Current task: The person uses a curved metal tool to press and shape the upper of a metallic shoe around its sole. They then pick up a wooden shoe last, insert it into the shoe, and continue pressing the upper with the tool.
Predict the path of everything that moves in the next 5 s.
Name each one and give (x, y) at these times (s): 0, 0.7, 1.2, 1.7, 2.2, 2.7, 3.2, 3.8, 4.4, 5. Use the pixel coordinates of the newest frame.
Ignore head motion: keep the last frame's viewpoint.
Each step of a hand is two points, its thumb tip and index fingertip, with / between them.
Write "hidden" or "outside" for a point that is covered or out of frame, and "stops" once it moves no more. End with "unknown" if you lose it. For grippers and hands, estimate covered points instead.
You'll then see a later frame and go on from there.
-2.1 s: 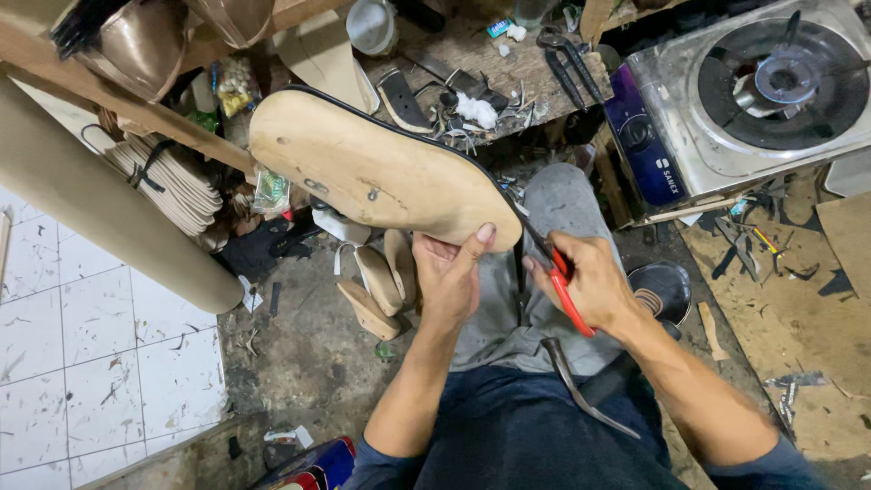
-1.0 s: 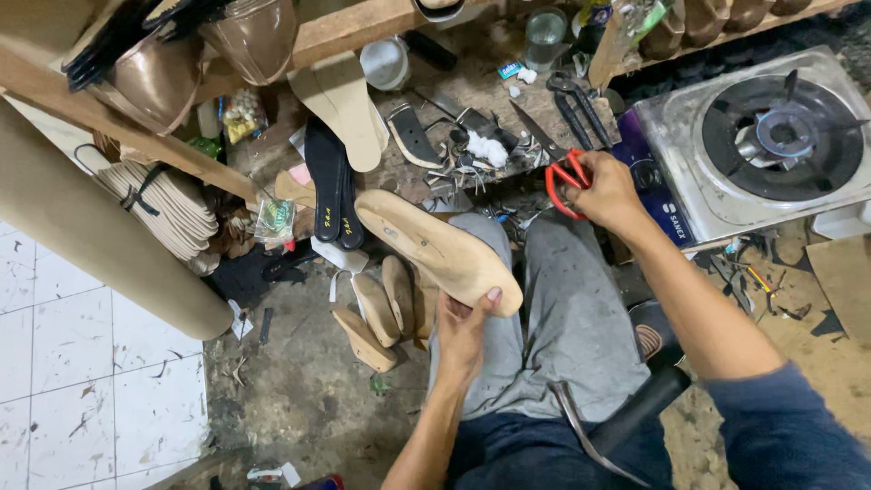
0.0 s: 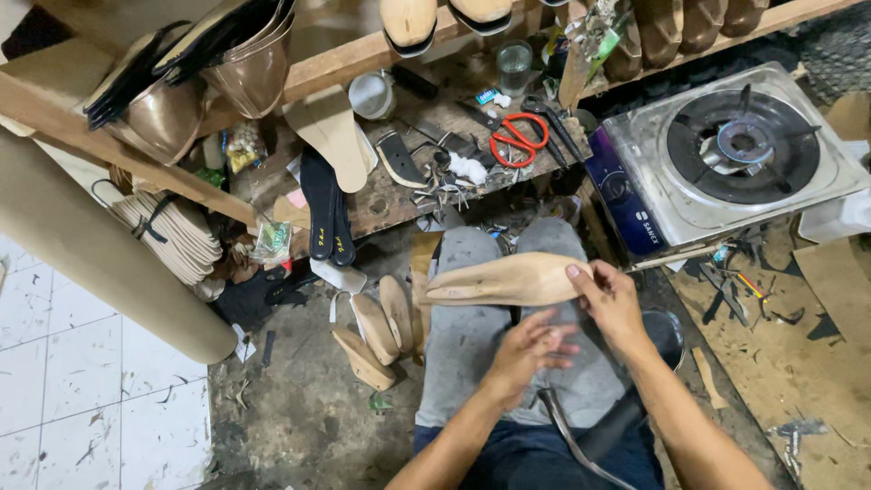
wooden shoe last: (506, 280) (508, 272) (493, 269) (504, 260) (493, 259) (521, 262) stops
stack of metallic bronze shoe uppers: (661, 338) (661, 338) (661, 338) (642, 350) (646, 358) (793, 311) (727, 269) (761, 305) (844, 342) (721, 309)
single metallic bronze shoe upper: hidden hidden hidden hidden hidden hidden hidden (766, 302) (705, 303) (705, 288)
left hand: (543, 326)/(547, 309) (430, 282)/(419, 268) (558, 297)/(559, 257) (564, 297)/(571, 257) (558, 300)/(563, 259) (648, 336)/(649, 294) (591, 311)/(588, 295) (610, 350)/(617, 347) (562, 320)/(561, 314) (567, 333)/(567, 330)
right hand: (570, 272)/(572, 287) (575, 262)/(586, 251) (634, 292)/(630, 286) (600, 351)/(614, 345) (608, 381)/(619, 382) (695, 377)/(694, 367) (685, 352)/(670, 313) (807, 385)/(747, 312) (796, 375)/(761, 339) (777, 356)/(747, 313)

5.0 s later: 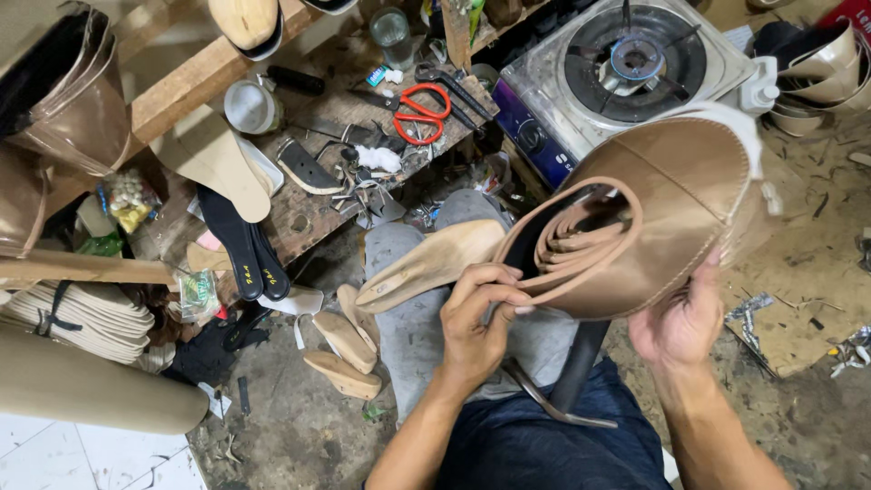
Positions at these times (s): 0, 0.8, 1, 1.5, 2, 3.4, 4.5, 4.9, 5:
wooden shoe last: (430, 263) (430, 263) (430, 263) (430, 263) (430, 263) (430, 263) (430, 263) (380, 265) (380, 266)
stack of metallic bronze shoe uppers: (653, 231) (692, 272) (667, 285) (591, 285) stops
single metallic bronze shoe upper: (633, 218) (402, 184) (409, 181) (490, 198) (485, 189) (500, 186) (463, 255) (469, 252) (475, 250)
left hand: (520, 299)/(518, 297) (363, 292)/(353, 287) (367, 293)/(360, 288) (406, 290)/(409, 278) (385, 269)/(383, 261) (398, 236)/(387, 200) (386, 313)/(380, 292) (400, 308)/(386, 284) (404, 312)/(389, 285)
right hand: (713, 260)/(678, 226) (669, 264)/(684, 282) (617, 285)/(637, 301) (594, 174)/(566, 169) (576, 157)/(560, 140) (603, 150)/(582, 143) (529, 223)/(544, 228) (545, 215)/(549, 217) (558, 215)/(561, 216)

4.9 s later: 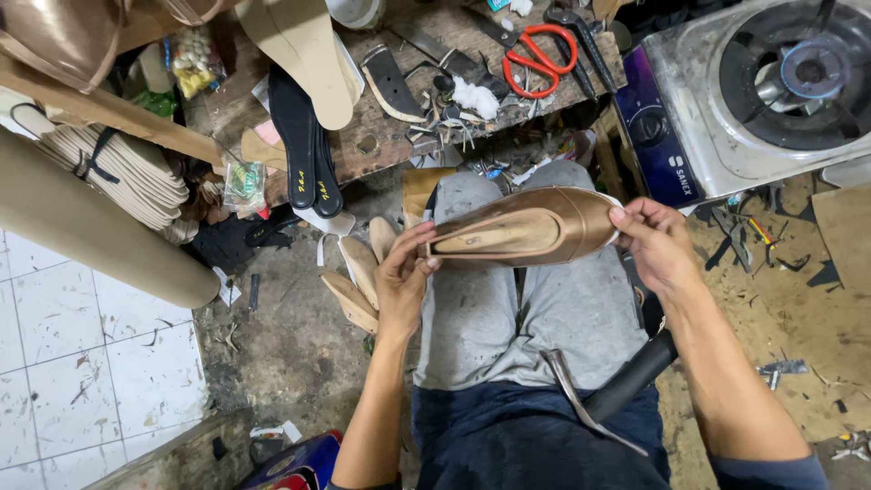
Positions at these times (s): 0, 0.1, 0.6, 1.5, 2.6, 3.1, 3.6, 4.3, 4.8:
wooden shoe last: (501, 235) (510, 239) (522, 250) (531, 268) (528, 274) (523, 265) (506, 252) (398, 286) (351, 149)
single metallic bronze shoe upper: (528, 227) (537, 228) (557, 230) (580, 240) (578, 244) (554, 249) (542, 239) (471, 213) (463, 201)
black metal pincers: (581, 48) (581, 48) (581, 48) (581, 48) (581, 48) (581, 48) (581, 48) (581, 48) (591, 27)
left hand: (441, 263)/(435, 235) (446, 268)/(440, 237) (471, 265)/(467, 235) (502, 296)/(495, 256) (494, 304)/(483, 268) (453, 296)/(448, 265) (476, 280)/(469, 249) (474, 205)/(453, 162) (458, 184)/(437, 145)
right hand: (619, 213)/(622, 217) (633, 218)/(636, 220) (646, 217)/(651, 220) (679, 217)/(686, 218) (678, 222)/(686, 223) (663, 229)/(663, 231) (646, 245)/(645, 246) (599, 62)/(593, 74) (597, 55)/(605, 30)

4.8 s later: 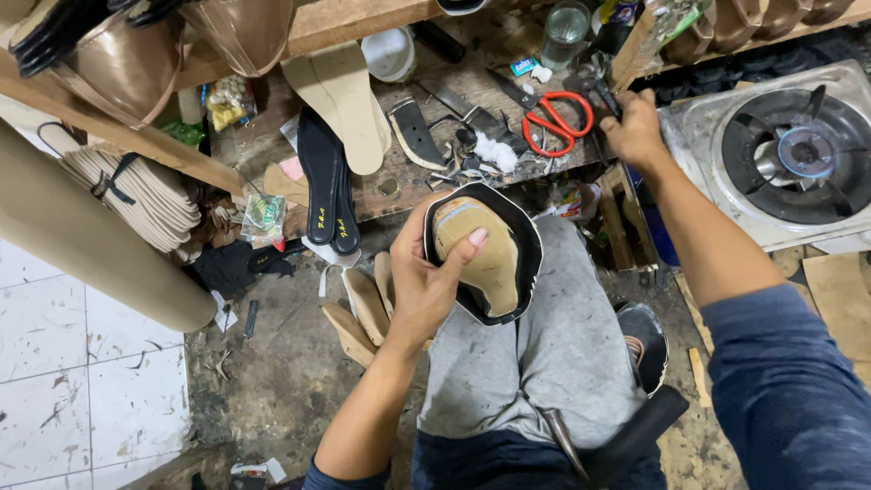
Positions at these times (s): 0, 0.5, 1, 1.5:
wooden shoe last: (482, 256) (519, 242) (527, 257) (533, 270)
single metallic bronze shoe upper: (483, 252) (525, 240) (574, 280) (580, 308)
black metal pincers: (600, 94) (739, 162) (718, 414) (785, 475)
left hand: (480, 236)/(462, 197) (531, 228)/(519, 183) (592, 289)/(598, 255) (599, 315)/(628, 289)
right hand: (604, 118)/(612, 96) (715, 144)/(713, 135) (667, 380)/(637, 347) (659, 376)/(685, 382)

